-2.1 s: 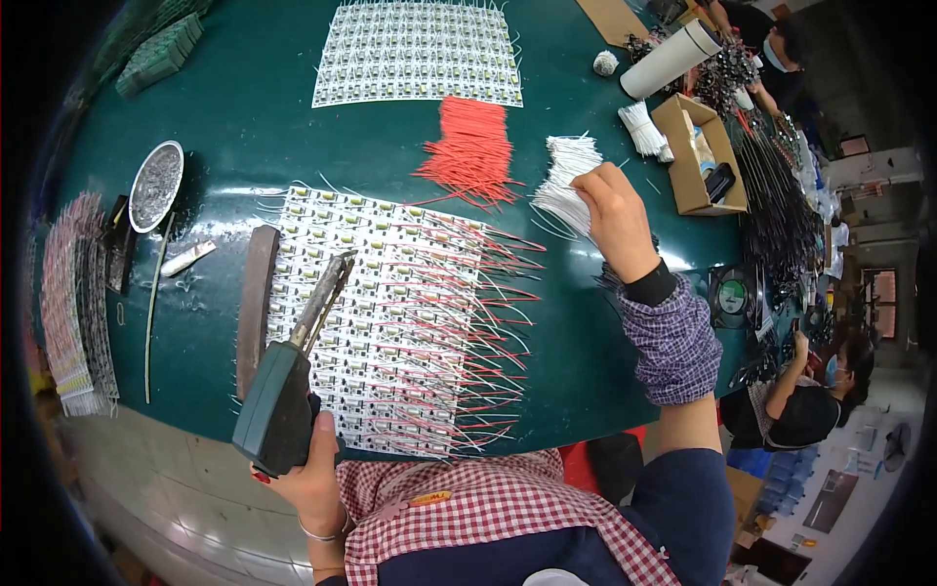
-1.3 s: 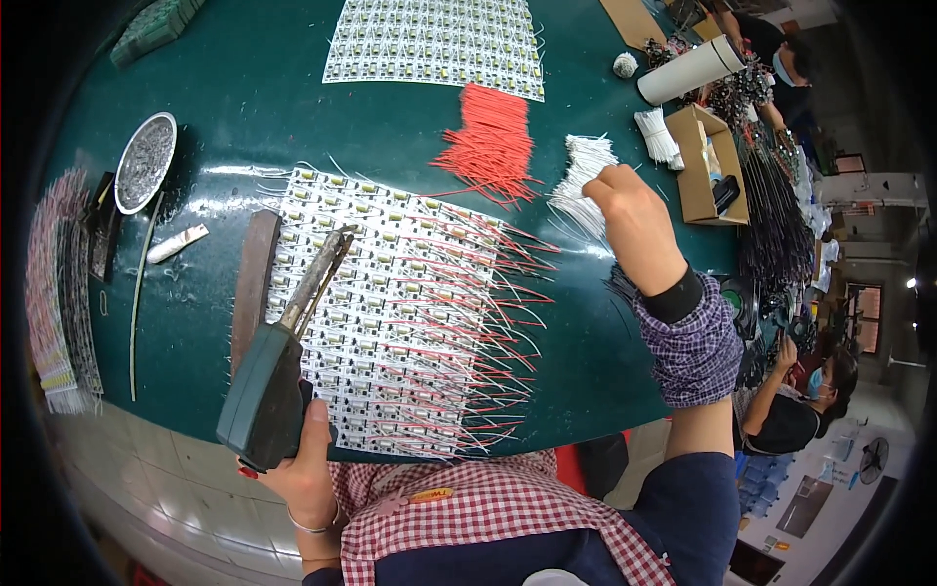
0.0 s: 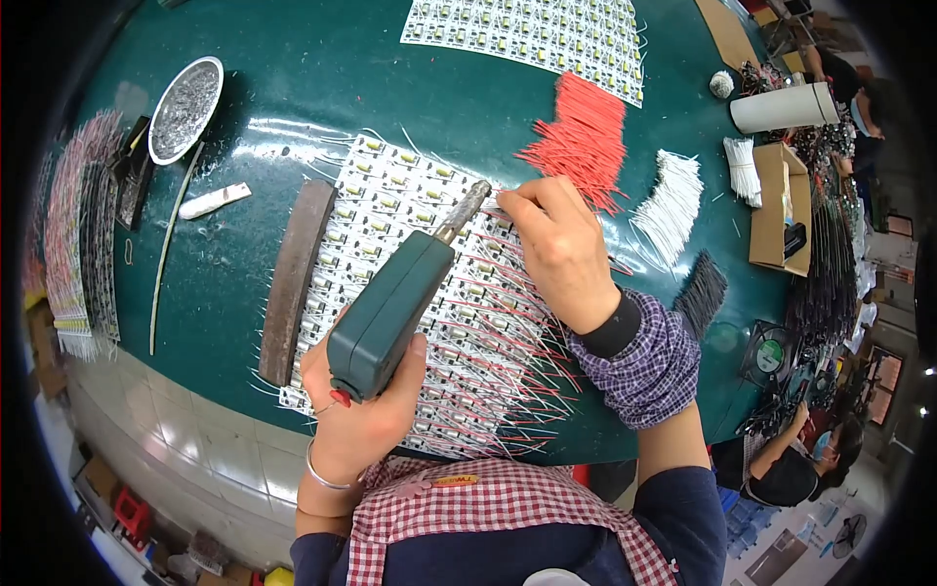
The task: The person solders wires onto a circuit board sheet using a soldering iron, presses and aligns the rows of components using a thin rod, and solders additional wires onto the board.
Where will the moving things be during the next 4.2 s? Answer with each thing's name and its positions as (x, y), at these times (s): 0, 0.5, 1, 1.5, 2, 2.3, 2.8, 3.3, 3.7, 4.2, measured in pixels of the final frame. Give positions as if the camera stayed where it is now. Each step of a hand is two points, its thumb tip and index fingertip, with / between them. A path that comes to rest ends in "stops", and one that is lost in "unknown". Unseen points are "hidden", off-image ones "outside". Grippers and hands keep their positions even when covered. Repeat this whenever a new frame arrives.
green soldering gun: (406, 286) (416, 276) (417, 278) (413, 279) (416, 282) (407, 285) (390, 299) (400, 305) (405, 305) (385, 317)
small bunch of white wires: (496, 205) (497, 204) (496, 202) (495, 201) (496, 201) (496, 203) (490, 220) stops
left hand: (416, 340)/(404, 326) (420, 331)/(411, 315) (418, 332)/(409, 317) (419, 336)/(412, 318) (419, 336)/(412, 324) (418, 344)/(406, 327) (412, 356)/(394, 343) (409, 358)/(397, 341) (408, 359)/(398, 339) (403, 377)/(396, 365)
right hand: (524, 218)/(507, 199) (528, 228)/(509, 200) (525, 229)/(509, 201) (525, 230)/(509, 203) (524, 229)/(510, 200) (527, 227)/(506, 197) (521, 241)/(504, 215) (520, 245)/(497, 221) (522, 245)/(495, 219) (511, 250)/(502, 225)

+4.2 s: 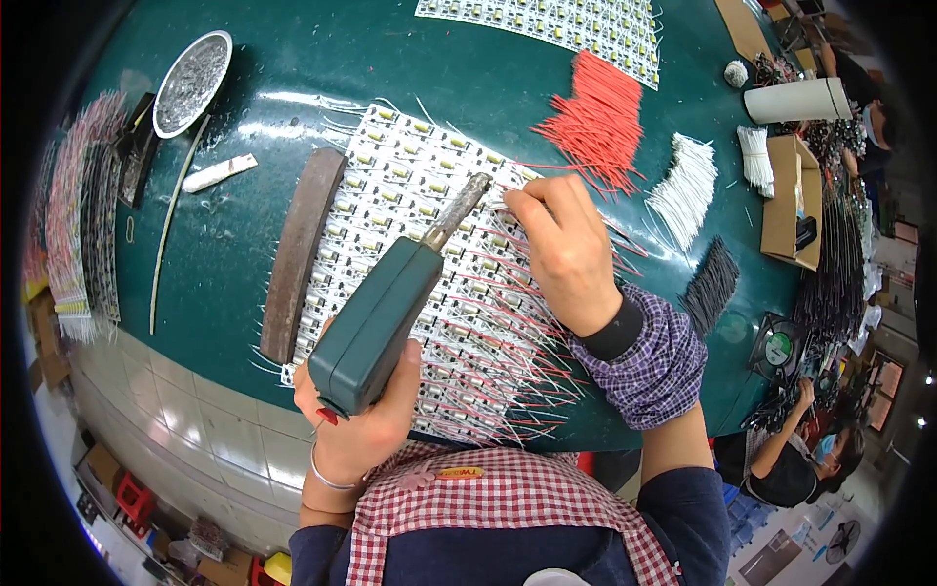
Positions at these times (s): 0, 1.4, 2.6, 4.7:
green soldering gun: (394, 292) (392, 310) (381, 321) (394, 328)
small bunch of white wires: (502, 201) (489, 219) (481, 239) hidden
left hand: (411, 355)/(404, 342) (404, 365)/(391, 346) (401, 379)/(385, 362) (399, 377)/(391, 362)
right hand: (525, 226)/(516, 199) (516, 243)/(504, 213) (516, 262)/(497, 233) unknown

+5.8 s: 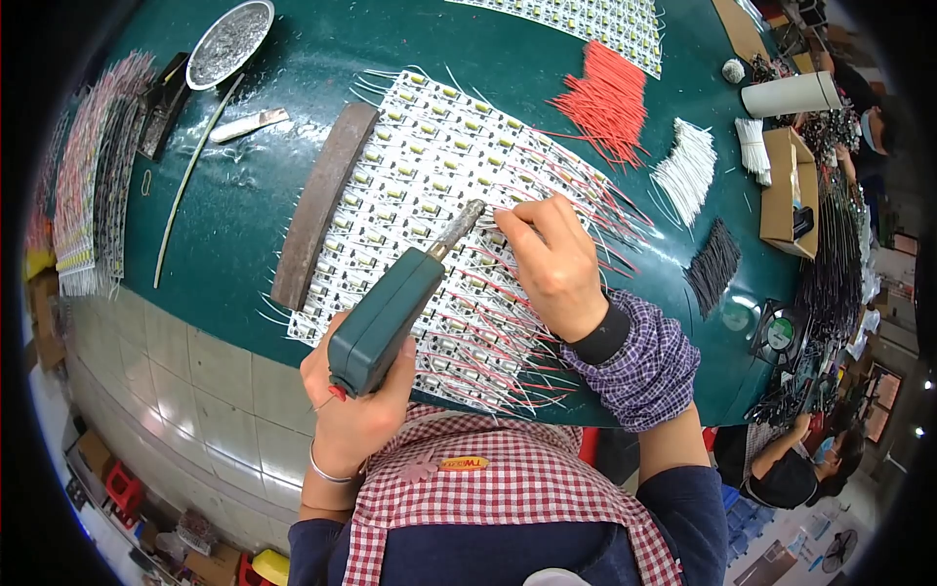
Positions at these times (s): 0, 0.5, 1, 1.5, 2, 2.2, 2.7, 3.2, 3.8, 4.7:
green soldering gun: (401, 296) (400, 299) (388, 309) (393, 321) (391, 321) (396, 320) (388, 321) (380, 332) (389, 342) (385, 342)
small bunch of white wires: (493, 220) (493, 220) (492, 229) (487, 240) (485, 240) (483, 240) (484, 238) (480, 253) stops
left hand: (406, 346)/(394, 326) (405, 349)/(398, 330) (402, 359)/(380, 339) (397, 370)/(385, 351) (396, 367)/(387, 350) (399, 368)/(389, 351) (397, 371)/(386, 358) (392, 378)/(377, 365) (391, 387)/(382, 371) (391, 387)/(380, 371)
right hand: (517, 244)/(505, 216) (518, 244)/(506, 215) (517, 253)/(506, 222) (513, 263)/(498, 236) (514, 262)/(492, 236) (515, 261)/(491, 237) (516, 259)/(492, 236) (507, 275)/(493, 249) (504, 284)/(490, 261) (505, 282)/(491, 260)

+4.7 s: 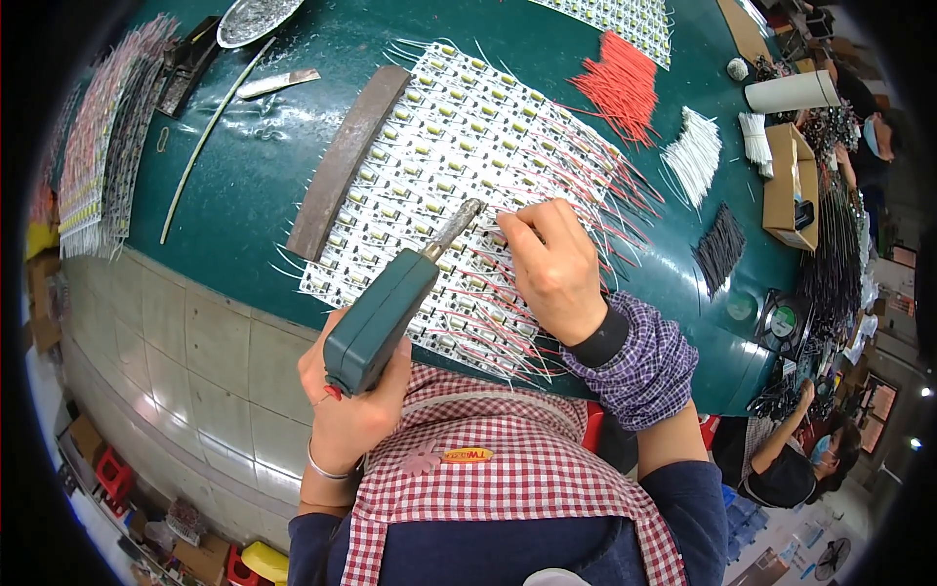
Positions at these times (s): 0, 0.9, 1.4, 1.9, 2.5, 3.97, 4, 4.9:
green soldering gun: (397, 296) (393, 297) (387, 307) (396, 316) (383, 323) (388, 320) (387, 320) (392, 336)
small bunch of white wires: (495, 221) (495, 219) (493, 231) (486, 238) (486, 239) (488, 236) (487, 236) (480, 256)
left hand: (400, 346)/(389, 326) (401, 345)/(388, 330) (396, 355)/(380, 338) (398, 360)/(384, 344) (393, 368)/(380, 353) (400, 364)/(389, 356) (400, 364)/(388, 354) (395, 378)/(387, 367)
right hand: (519, 245)/(506, 220) (519, 245)/(507, 220) (515, 252)/(505, 233) (511, 261)/(499, 241) (509, 261)/(498, 239) (509, 257)/(499, 239) (509, 257)/(499, 239) (504, 276)/(491, 259)

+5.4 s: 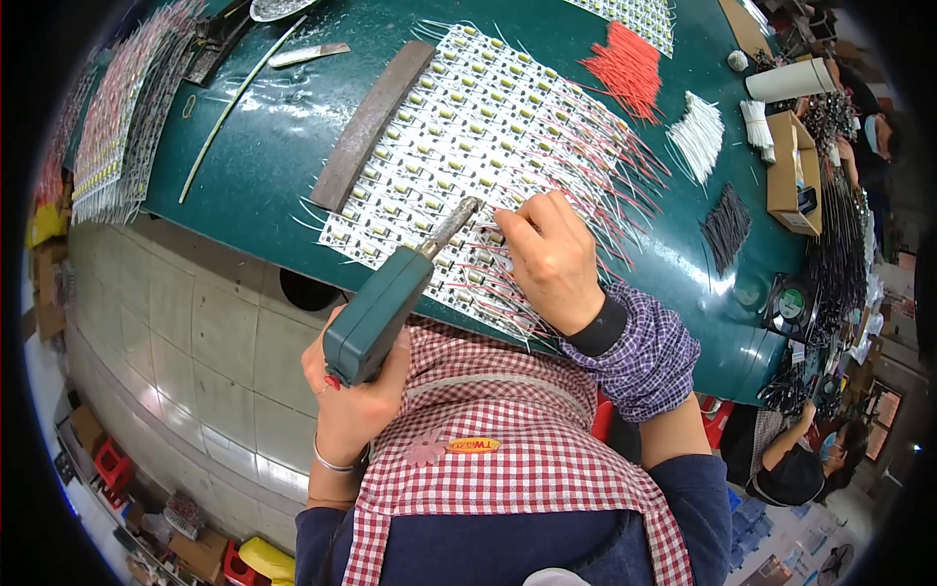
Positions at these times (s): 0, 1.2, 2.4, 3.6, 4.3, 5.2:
green soldering gun: (392, 292) (394, 312) (365, 316) (387, 335) stops
small bunch of white wires: (493, 217) (485, 232) (486, 240) (484, 254) (483, 252) (472, 255)
left hand: (398, 335)/(389, 322) (398, 355)/(389, 342) (391, 363)/(374, 346) (394, 376)/(383, 361) stops
right hand: (515, 230)/(502, 215) (501, 241)/(496, 233) (501, 256)/(496, 239) (504, 269)/(496, 256) (503, 265)/(491, 254) (495, 276)/(484, 258)

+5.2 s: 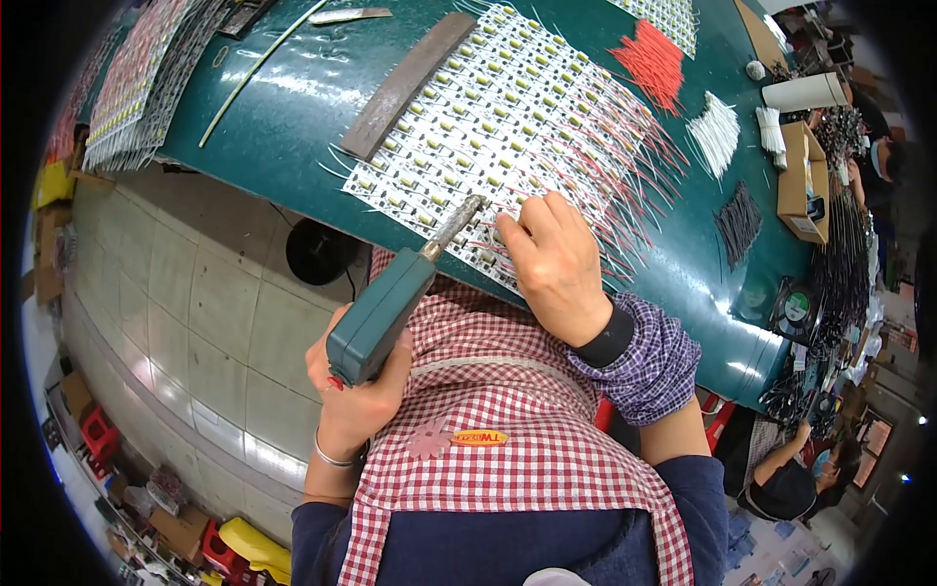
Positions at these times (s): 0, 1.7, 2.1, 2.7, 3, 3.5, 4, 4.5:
green soldering gun: (395, 293) (404, 308) (392, 315) (383, 322) (385, 327) (381, 324) (386, 328) (397, 328)
small bunch of white wires: (495, 220) hidden (493, 233) (484, 242) stops
left hand: (402, 336)/(391, 322) (405, 350)/(397, 338) (400, 354)/(392, 342) (395, 362)/(383, 350) (396, 366)/(385, 351) (397, 364)/(383, 351) (397, 366)/(386, 354) (400, 368)/(390, 348)

